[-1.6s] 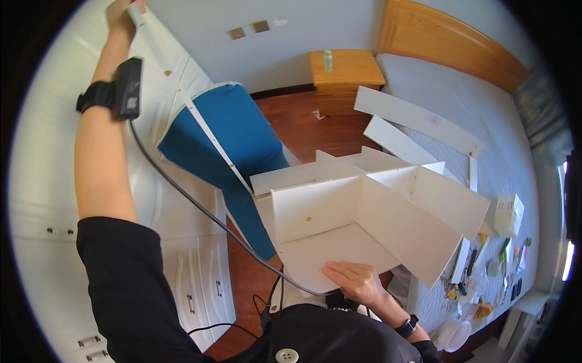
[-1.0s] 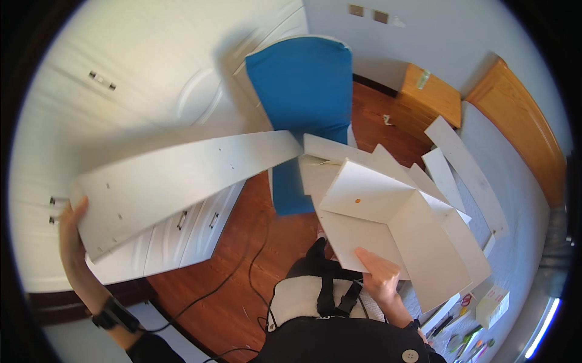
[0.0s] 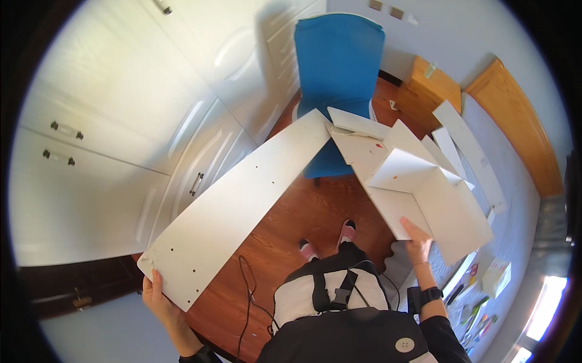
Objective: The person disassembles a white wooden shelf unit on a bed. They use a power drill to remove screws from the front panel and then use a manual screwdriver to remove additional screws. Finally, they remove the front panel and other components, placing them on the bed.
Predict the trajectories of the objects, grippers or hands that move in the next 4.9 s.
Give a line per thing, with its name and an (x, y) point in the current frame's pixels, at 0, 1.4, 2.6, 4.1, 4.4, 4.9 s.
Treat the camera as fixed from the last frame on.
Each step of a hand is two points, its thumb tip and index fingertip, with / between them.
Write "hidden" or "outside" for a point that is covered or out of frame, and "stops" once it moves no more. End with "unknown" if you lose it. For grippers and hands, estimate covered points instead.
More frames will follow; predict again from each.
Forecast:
long white side panel with holes: (241, 200) (440, 72) (432, 123) (419, 134) (415, 133) (409, 131)
white shelf divider assembly: (423, 195) (405, 210) (392, 219) (415, 213) (422, 202) (456, 195)
left hand: (153, 271)/(155, 261) (527, 62)/(515, 57) (479, 129)/(475, 125) (405, 155)/(416, 139) (404, 155)/(416, 139) unknown
right hand: (412, 235)/(404, 222) (349, 258)/(350, 244) (350, 252)/(356, 243) (419, 152)/(413, 157) (426, 149)/(421, 157) (461, 161)/(459, 175)

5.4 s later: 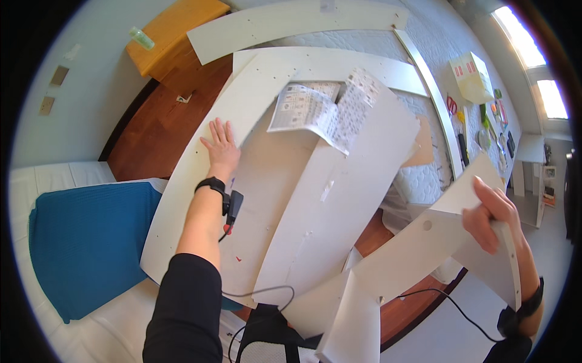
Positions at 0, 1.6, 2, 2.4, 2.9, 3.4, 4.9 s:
white shelf divider assembly: (414, 254) (404, 359) (400, 352) (398, 331) (389, 315) (383, 313) (382, 302)
left hand: (240, 151)/(226, 122) outside (420, 356)/(419, 353) (405, 341)/(404, 338) (386, 328)/(388, 323) (375, 326)/(379, 321) (323, 321)/(325, 315)
right hand: (481, 172)/(493, 242) outside outside (422, 358)/outside (410, 344)/(399, 352) (403, 340)/(394, 349) (378, 339)/(379, 333)

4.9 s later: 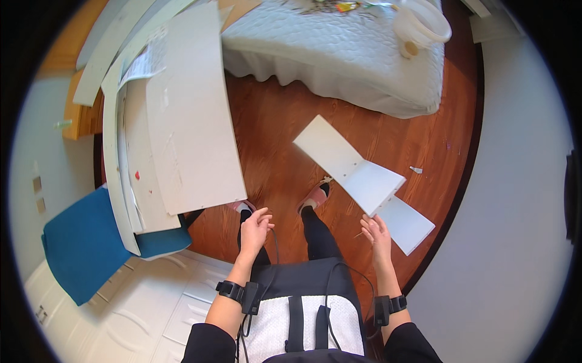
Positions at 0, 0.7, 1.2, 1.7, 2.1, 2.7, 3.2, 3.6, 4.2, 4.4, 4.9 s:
long white side panel with holes: (112, 154) (112, 154) (127, 155) (133, 149) (136, 166) (108, 210) (128, 219) (120, 221) (124, 200) stops
long white side panel with holes: hidden hidden hidden (63, 192) (63, 192) (63, 192) (99, 153) (122, 182) (138, 163) (141, 163) (149, 157)
thin white back panel with tape: (193, 118) (193, 118) (193, 118) (193, 118) (193, 118) (193, 118) (193, 118) (193, 118) (193, 118) (193, 118) (231, 111)
thin white back panel with red sticker: (141, 150) (141, 150) (141, 150) (141, 150) (141, 150) (141, 150) (141, 150) (137, 145) (149, 142) (144, 144) (103, 152)
left hand: (265, 218)/(268, 211) (142, 234)/(140, 236) (133, 228)/(138, 237) (149, 237)/(162, 245) (161, 266)/(172, 274) (147, 271)/(163, 276) (168, 287)/(179, 292) (154, 280)/(166, 282) (143, 250)/(149, 252) (155, 212)/(170, 216) (153, 200)/(169, 214)
right hand: (372, 222)/(376, 214) (244, 183)/(252, 171) (259, 143)/(279, 129) (146, 146)/(153, 149) (146, 160)/(153, 164) (140, 245)/(145, 243) (144, 185)/(148, 184) (161, 189)/(169, 190) (184, 190)/(192, 185) (185, 194)/(195, 183) (245, 105)/(266, 98)

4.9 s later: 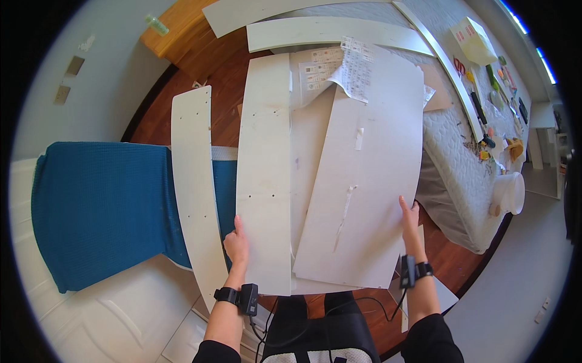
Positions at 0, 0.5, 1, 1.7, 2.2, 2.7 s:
thin white back panel with tape: (364, 177) (369, 184) (364, 191) (383, 181) (377, 176) (377, 176)
thin white back panel with red sticker: (307, 163) (380, 150) stops
left hand: (236, 217)/(243, 240) (239, 217)/(225, 216) (289, 241)/(282, 245) (337, 274)/(324, 274) (292, 266)/(296, 261) outside
right hand: (400, 196)/(410, 198) (423, 209)/(426, 221) (411, 221)/(405, 233) (399, 196)/(417, 185) (371, 219)/(374, 201) outside/(307, 362)

